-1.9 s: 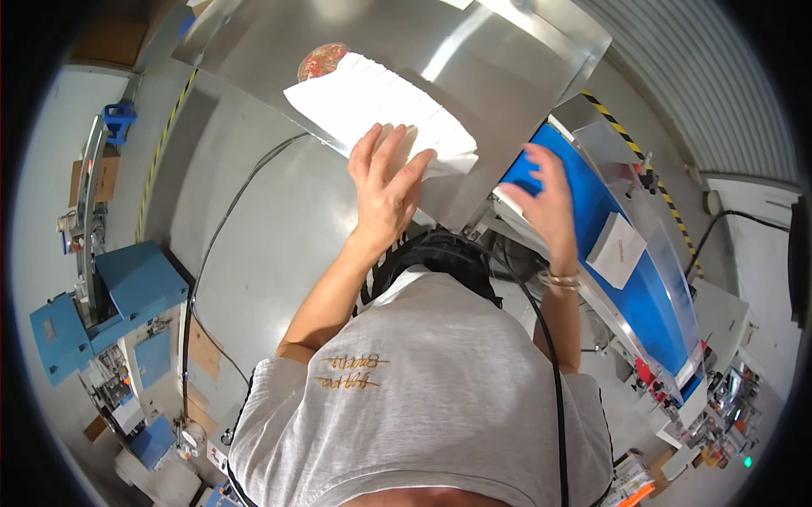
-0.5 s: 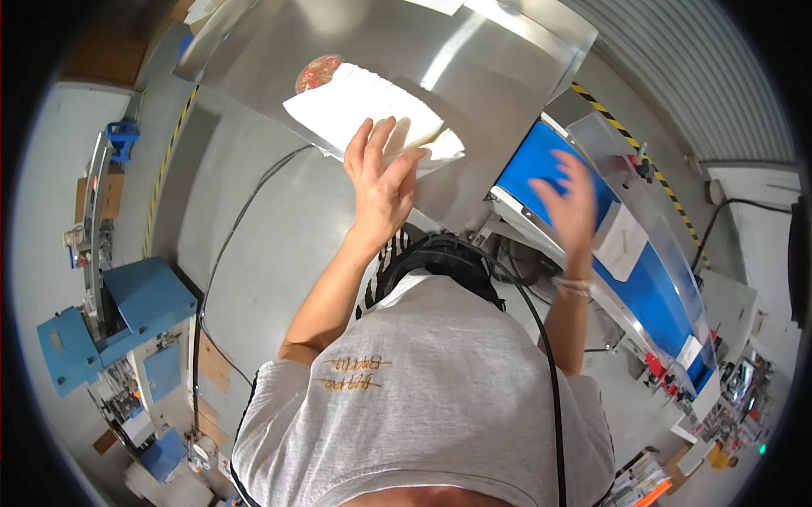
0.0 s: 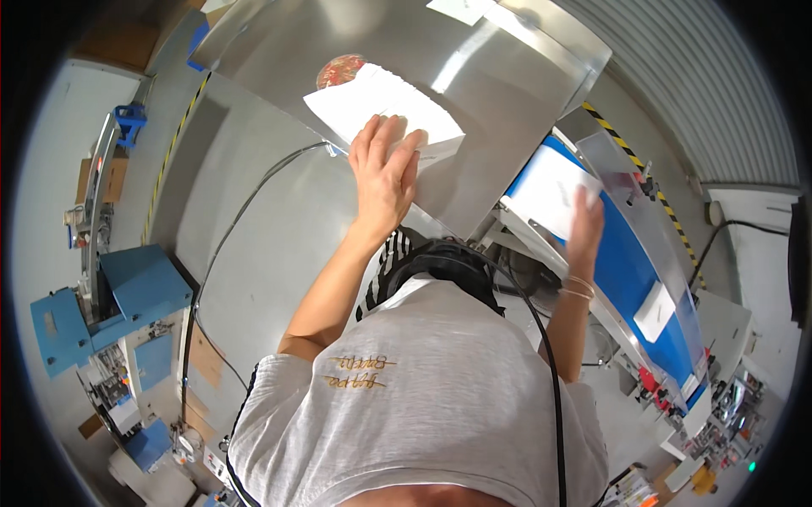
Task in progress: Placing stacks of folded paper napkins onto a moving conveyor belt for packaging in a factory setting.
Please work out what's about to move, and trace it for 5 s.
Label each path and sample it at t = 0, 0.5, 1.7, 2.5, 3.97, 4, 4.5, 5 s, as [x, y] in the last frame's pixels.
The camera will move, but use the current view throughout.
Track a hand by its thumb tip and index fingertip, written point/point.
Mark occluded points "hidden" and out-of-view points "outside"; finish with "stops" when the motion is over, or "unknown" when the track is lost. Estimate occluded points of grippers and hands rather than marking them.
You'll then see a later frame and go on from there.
folded white napkin stack: [553, 190] [630, 267] [630, 267] hidden hidden hidden hidden hidden
folded white napkin stack: hidden [448, 151] [642, 287] [642, 287] hidden hidden hidden hidden
folded white napkin stack: hidden hidden [440, 144] [686, 370] [686, 370] [686, 370] hidden hidden
folded white napkin stack: hidden hidden hidden [418, 121] [668, 319] stops
folded white napkin stack: hidden hidden hidden hidden [536, 174] [552, 185] [586, 212] [586, 212]
folded white napkin stack: hidden hidden hidden hidden hidden hidden [399, 112] [462, 146]
left hand: [410, 157]/[418, 135] [416, 162]/[428, 150] [402, 147]/[403, 121] [395, 141]/[402, 121] [375, 128]/[377, 106] [375, 128]/[378, 106] [377, 129]/[383, 119] [352, 120]/[350, 95]
right hand: [578, 190]/[579, 192] [474, 171]/[484, 135] [475, 154]/[479, 137] [447, 150]/[451, 124] [551, 165]/[555, 169] [569, 178]/[573, 182] [457, 145]/[467, 109] [489, 138]/[494, 141]

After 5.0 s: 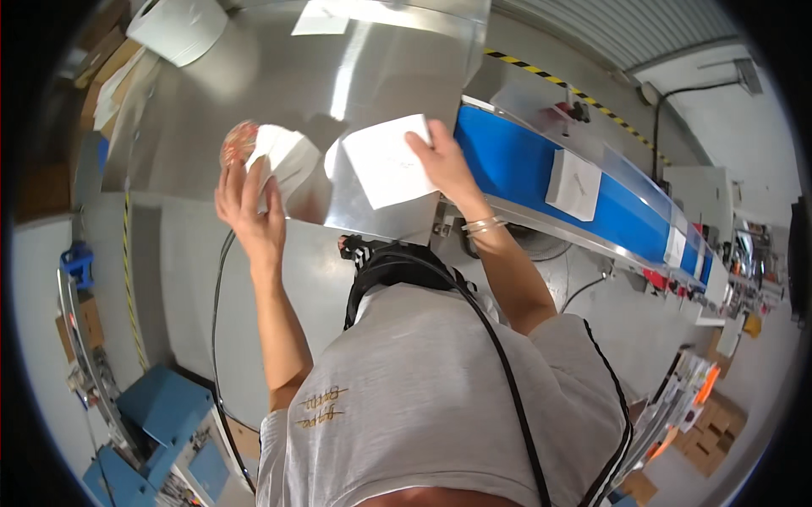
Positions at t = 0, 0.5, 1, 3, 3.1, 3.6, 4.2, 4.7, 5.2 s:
short row of white napkins: [284, 158] [280, 151] [272, 149] [634, 237] [634, 237] [634, 237] hidden hidden hidden
clear jar with gold contents: hidden hidden hidden outside outside outside outside outside [415, 487]
folded white napkin stack: [387, 161] [562, 181] [562, 181] [562, 181] hidden hidden hidden hidden hidden
folded white napkin stack: hidden [308, 157] [334, 162] [674, 272] [674, 272] hidden hidden hidden hidden
left hand: [274, 181]/[261, 160] [284, 183]/[283, 168] [287, 173]/[249, 146] [466, 198]/[464, 197] [485, 221]/[483, 220] [469, 423]/[469, 422] [372, 462]/[373, 458] [375, 483]/[380, 478] [432, 496]/[439, 489]
right hand: [411, 136]/[416, 135] [465, 146]/[480, 117] [359, 153]/[354, 135] [504, 286]/[509, 284] [462, 291]/[465, 288] [413, 363]/[422, 356] [389, 506]/outside [379, 504]/outside [367, 502]/outside

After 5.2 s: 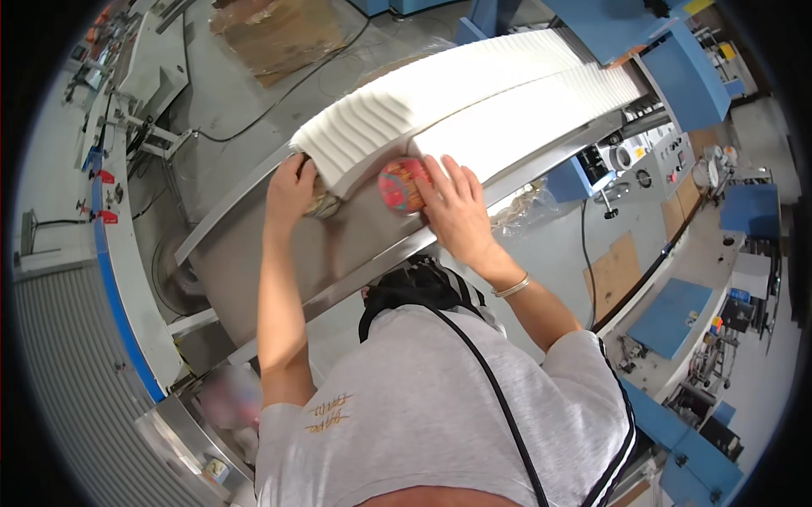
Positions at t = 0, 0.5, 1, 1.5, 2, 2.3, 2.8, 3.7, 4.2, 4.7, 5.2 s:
long row of white napkins: [419, 99] [429, 99] [414, 103] [423, 103] [425, 103] [426, 102] [421, 103] [380, 124] [258, 204] [259, 218] [270, 211]
clear jar with gold contents: [317, 196] [315, 242] [315, 242] [315, 242] [315, 242] [315, 242] [315, 242] [315, 242] [315, 242] [315, 242] [289, 259]
left hand: [308, 161]/[304, 156] [298, 158]/[303, 163] [315, 140]/[302, 161] [314, 142]/[318, 148] [330, 140]/[315, 146] [324, 142]/[318, 144] [323, 146]/[315, 148] [303, 157]/[297, 163] [196, 245]/[209, 237] [201, 249]/[204, 239] [200, 253]/[199, 243]
right hand: [430, 209]/[422, 178] [434, 195]/[426, 173] [463, 179]/[459, 149] [534, 64]/[536, 54] [525, 49]/[527, 51] [524, 47]/[527, 50] [523, 50]/[528, 48] [465, 66]/[482, 69] [321, 139]/[351, 136] [331, 178]/[365, 155] [279, 292]/[278, 236]

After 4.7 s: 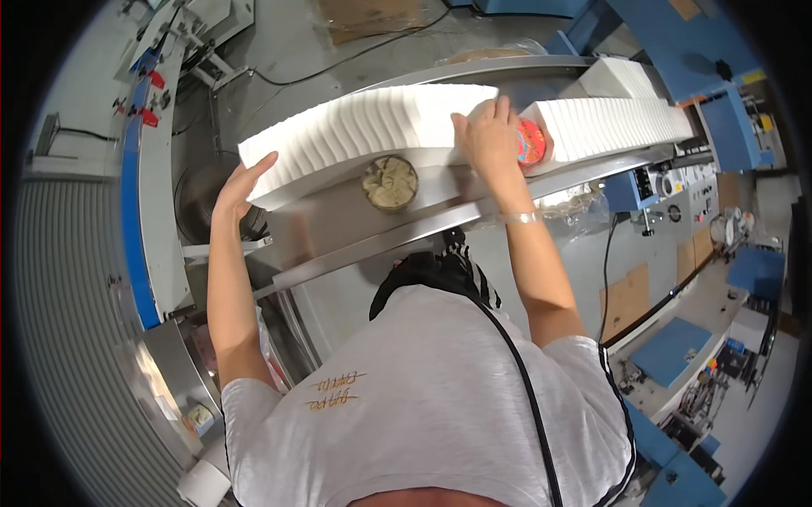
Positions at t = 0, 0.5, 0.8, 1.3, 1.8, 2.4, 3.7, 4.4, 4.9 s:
long row of white napkins: [368, 131] [374, 131] [370, 132] [368, 140] [356, 134] [361, 133] [233, 233] [174, 385] [185, 405]
clear jar with red patterned lid: [199, 417] [199, 417] [199, 417] [199, 417] [199, 417] [199, 417] [199, 417] [199, 417] [220, 471]
clear jar with gold contents: [390, 183] [374, 186] [540, 64] [582, 78] [582, 78] [582, 78] hidden hidden hidden
left hand: [272, 155]/[269, 152] [268, 160]/[260, 155] [261, 167]/[255, 163] [256, 172]/[253, 169] [272, 157]/[270, 151] [277, 175]/[274, 167] [234, 275]/[208, 255] [193, 410]/[199, 402] [198, 436]/[215, 442]
right hand: [450, 117]/[482, 109] [371, 210]/[391, 150] [527, 75]/[567, 54] [535, 85]/[552, 88] [454, 102]/[480, 105] [460, 79]/[480, 97] [345, 122]/[324, 96] [167, 318]/[162, 312] [162, 365]/[167, 356]

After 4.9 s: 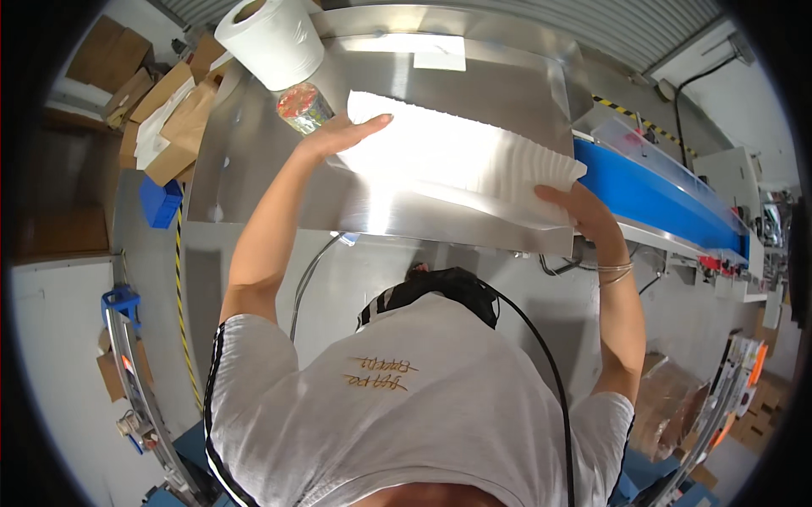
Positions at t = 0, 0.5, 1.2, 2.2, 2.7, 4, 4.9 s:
long row of white napkins: [457, 155] [430, 145] [412, 172] [359, 168] stops
clear jar with red patterned lid: [302, 106] [297, 101] [292, 137] stops
folded white napkin stack: hidden hidden hidden [651, 212] [626, 193] [721, 221] [721, 221]
folded white napkin stack: hidden hidden hidden hidden hidden [634, 194] [746, 224]
left hand: [386, 120]/[353, 111] [303, 98]/[299, 92] [330, 182]/[329, 186] [544, 224]/[553, 202] [535, 214]/[537, 189] [530, 209]/[540, 195] [517, 205]/[527, 191]
right hand: [542, 185]/[536, 174] [540, 195]/[536, 172] [567, 202]/[560, 195] [560, 198]/[558, 172] [594, 161]/[586, 163] [559, 198]/[556, 168] [542, 191]/[538, 157]

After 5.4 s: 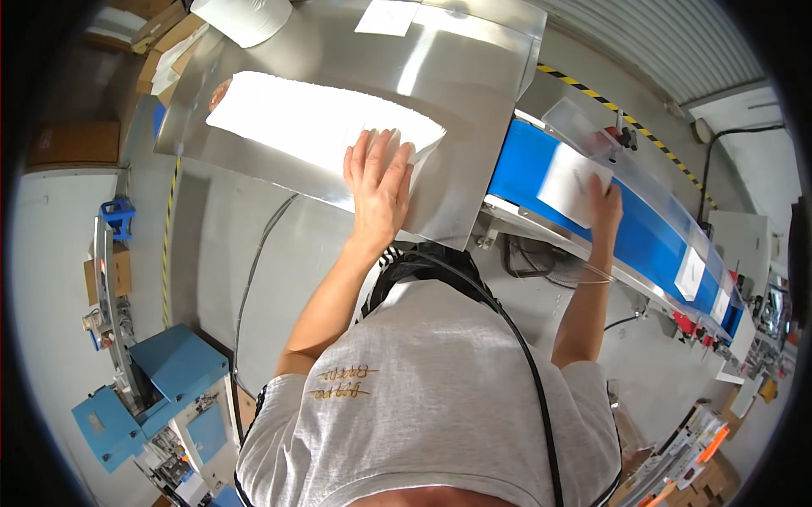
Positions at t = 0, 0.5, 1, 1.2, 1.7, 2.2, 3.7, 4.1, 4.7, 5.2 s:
folded white napkin stack: [574, 184] [687, 267] [687, 267] [687, 267] [687, 267] [687, 267] hidden hidden hidden hidden
folded white napkin stack: hidden [441, 160] [612, 205] [612, 205] [612, 205] [612, 205] hidden hidden hidden hidden
folded white napkin stack: hidden hidden [421, 135] [434, 148] [576, 185] [645, 232] hidden hidden hidden hidden
folded white napkin stack: hidden hidden hidden hidden hidden [419, 147] [698, 280] [698, 280] hidden hidden
folded white napkin stack: hidden hidden hidden hidden hidden hidden [292, 111] [518, 155] [638, 237] [638, 237]
folded white napkin stack: hidden hidden hidden hidden hidden hidden hidden hidden [374, 137] [574, 187]
left hand: [405, 170]/[409, 148] [406, 169]/[407, 141] [392, 166]/[403, 148] [400, 168]/[410, 147] [380, 159]/[389, 140] [378, 157]/[372, 129] [366, 161]/[373, 141] [348, 150]/[349, 127] [363, 152]/[354, 122] [346, 148]/[351, 128]
right hand: [584, 177]/[602, 179] [458, 163]/[459, 144] [533, 168]/[553, 141] [439, 159]/[436, 126] [582, 168]/[607, 173] [475, 148]/[476, 132] [415, 154]/[412, 116] [533, 171]/[555, 160] [412, 141]/[414, 117] [552, 162]/[583, 153]

